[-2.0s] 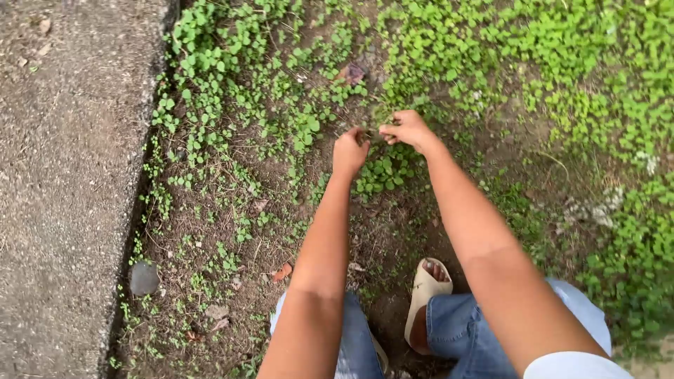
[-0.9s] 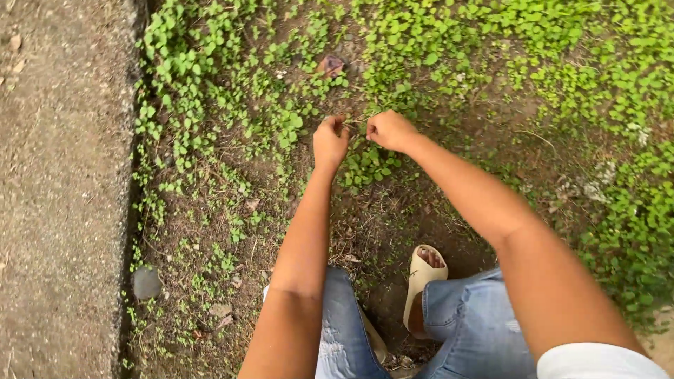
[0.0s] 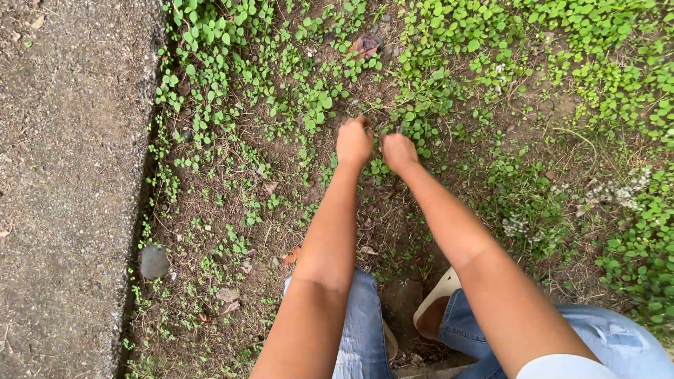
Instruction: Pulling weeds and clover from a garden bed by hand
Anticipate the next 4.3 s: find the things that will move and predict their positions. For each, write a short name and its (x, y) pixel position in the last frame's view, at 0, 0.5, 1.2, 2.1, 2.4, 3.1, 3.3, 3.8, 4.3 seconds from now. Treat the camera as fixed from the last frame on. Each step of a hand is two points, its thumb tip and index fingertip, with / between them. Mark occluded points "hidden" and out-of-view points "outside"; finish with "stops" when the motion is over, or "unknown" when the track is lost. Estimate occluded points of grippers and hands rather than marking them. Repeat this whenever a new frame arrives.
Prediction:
left hand: (371, 132)/(370, 125) (360, 131)/(359, 125) (365, 130)/(365, 124) (365, 121)/(365, 113) (373, 120)/(372, 114) (377, 130)/(374, 125) (379, 131)/(376, 127) (369, 120)/(367, 115) (369, 146)/(368, 148)
right hand: (383, 153)/(383, 148) (376, 145)/(380, 151) (389, 137)/(393, 134) (387, 129)/(387, 131) (393, 145)/(402, 137) (392, 161)/(408, 166) (399, 161)/(409, 168) (395, 148)/(402, 154) (386, 160)/(393, 171)

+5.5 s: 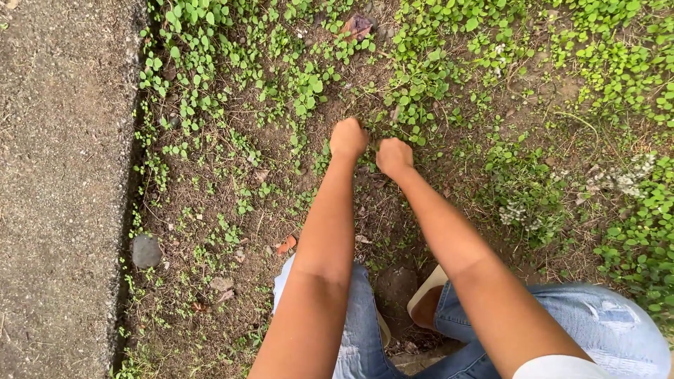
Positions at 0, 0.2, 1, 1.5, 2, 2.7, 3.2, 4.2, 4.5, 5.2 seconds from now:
leafy clover clump: (379, 158) (413, 100) (404, 139) (417, 99) (403, 117) (398, 121) (410, 106) hidden hidden hidden
left hand: (364, 133)/(363, 132) (358, 104)/(360, 98) (378, 123)/(376, 120) (385, 117)/(384, 112) (382, 116)/(381, 110) (374, 117)/(373, 112) (374, 116)/(374, 112) (393, 123)/(394, 118) (388, 114)/(391, 110) (375, 119)/(377, 113)
right hand: (380, 155)/(385, 160) (408, 90)/(401, 99) (394, 141)/(405, 142) (416, 115)/(418, 110) (398, 126)/(402, 119) (394, 138)/(392, 129) (396, 118)/(402, 110) (422, 128)/(431, 115) (420, 118)/(421, 114) (416, 123)/(417, 114)

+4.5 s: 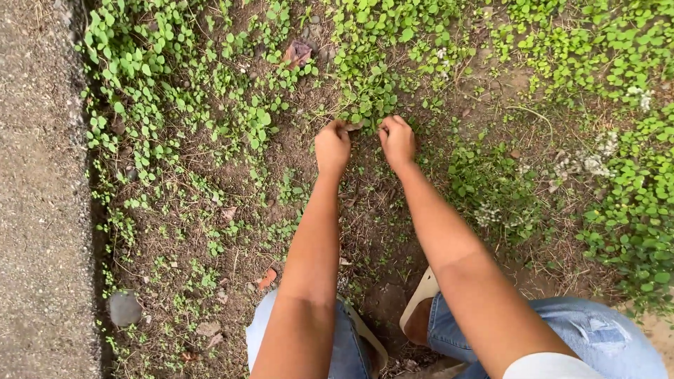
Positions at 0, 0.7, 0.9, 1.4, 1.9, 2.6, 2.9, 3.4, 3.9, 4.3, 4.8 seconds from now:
clover tuft: (381, 120) (376, 123) (374, 122) (387, 109) (475, 158) hidden hidden hidden hidden hidden hidden
small clover sprig: hidden hidden hidden hidden hidden hidden (391, 131) (374, 132) (344, 145) (337, 144) (327, 127)
left hand: (346, 134)/(349, 129) (333, 141)/(336, 134) (331, 143)/(333, 136) (331, 137)/(335, 130) (404, 134)/(407, 129) (350, 135)/(354, 130) (356, 134)/(360, 127) (335, 138)/(337, 131) (312, 142)/(314, 134) stops
right hand: (381, 130)/(381, 127) (378, 136)/(378, 128) (376, 128)/(376, 128) (385, 121)/(390, 120) (473, 171)/(488, 177) (411, 123)/(411, 120) (383, 148)/(394, 139) (377, 142)/(380, 138) (345, 154)/(347, 151) (340, 155)/(336, 141) (334, 130)/(330, 130)

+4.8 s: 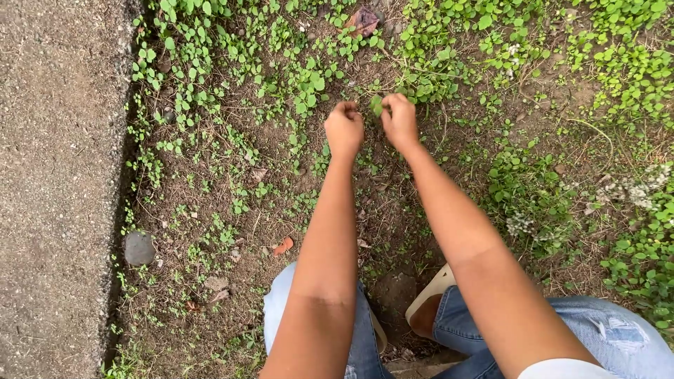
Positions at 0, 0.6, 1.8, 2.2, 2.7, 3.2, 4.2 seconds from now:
small clover sprig: (377, 105) (514, 117) hidden hidden hidden hidden hidden
handful of small green weeds: hidden hidden hidden (366, 163) (368, 150) (345, 151) (324, 168)
left hand: (357, 117)/(359, 109) (389, 131)/(392, 126) (332, 125)/(335, 119) (336, 123)/(340, 116) (334, 125)/(339, 117) (331, 122)/(333, 114) (296, 146)/(303, 141)
right hand: (383, 110)/(380, 109) (514, 145)/(514, 138) (375, 155)/(374, 151) (368, 168)/(364, 155) (367, 157)/(366, 150) (350, 156)/(345, 152) (330, 178)/(319, 162)

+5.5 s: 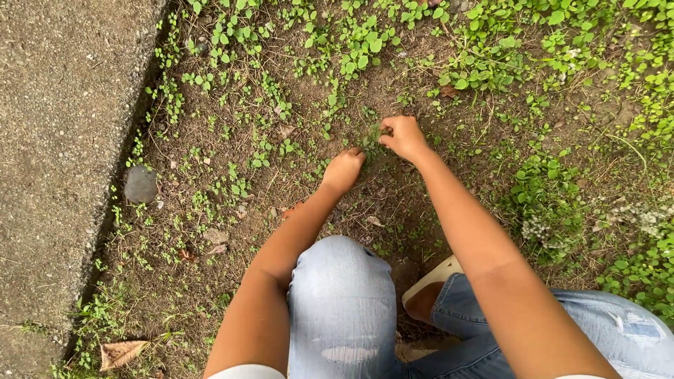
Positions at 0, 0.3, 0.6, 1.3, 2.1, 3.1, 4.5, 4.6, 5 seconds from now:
handful of small green weeds: (373, 136) (367, 148) (362, 140) (356, 163) (354, 157) (335, 165) (367, 133) (368, 130) (392, 88)
left hand: (358, 164)/(362, 161) (352, 160)/(360, 156) (344, 140)/(348, 137) (346, 173)/(345, 162) (347, 162)/(350, 165) (327, 168)/(329, 165) (357, 149)/(357, 142) (355, 145)/(357, 139) (376, 109)/(378, 110)
right hand: (382, 143)/(381, 134) (374, 158)/(368, 145) (371, 138)/(368, 137) (370, 162)/(362, 156) (356, 167)/(353, 152) (347, 168)/(338, 157) (375, 146)/(373, 128) (376, 136)/(373, 125) (386, 100)/(388, 96)

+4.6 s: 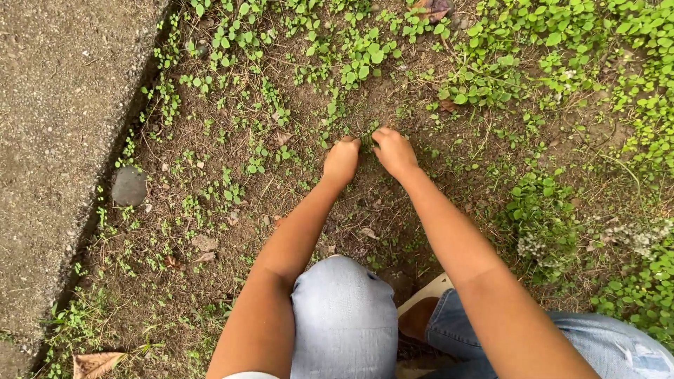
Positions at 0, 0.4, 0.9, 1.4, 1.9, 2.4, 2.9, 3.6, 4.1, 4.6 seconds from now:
handful of small green weeds: (369, 142) (395, 102) (568, 172) hidden hidden hidden hidden hidden hidden hidden
long-stemmed leafy weed: hidden (471, 88) (471, 88) (471, 88) (471, 88) (452, 81) (476, 82) (490, 82) (476, 80) (459, 86)
left hand: (355, 157)/(357, 151) (378, 122)/(379, 123) (542, 168)/(543, 168) (498, 115)/(492, 116) (428, 91)/(418, 80) (407, 99)/(403, 85) (421, 98)/(418, 85) (451, 102)/(450, 82) (424, 106)/(425, 85) (426, 100)/(427, 79)
right hand: (376, 149)/(373, 137) (388, 114)/(390, 109) (556, 186)/(572, 173) (606, 152)/(611, 164) (442, 121)/(455, 111) (440, 87)/(449, 65) (502, 97)/(505, 93) (500, 142)/(505, 130) (470, 107)/(469, 85) (464, 101)/(454, 96)

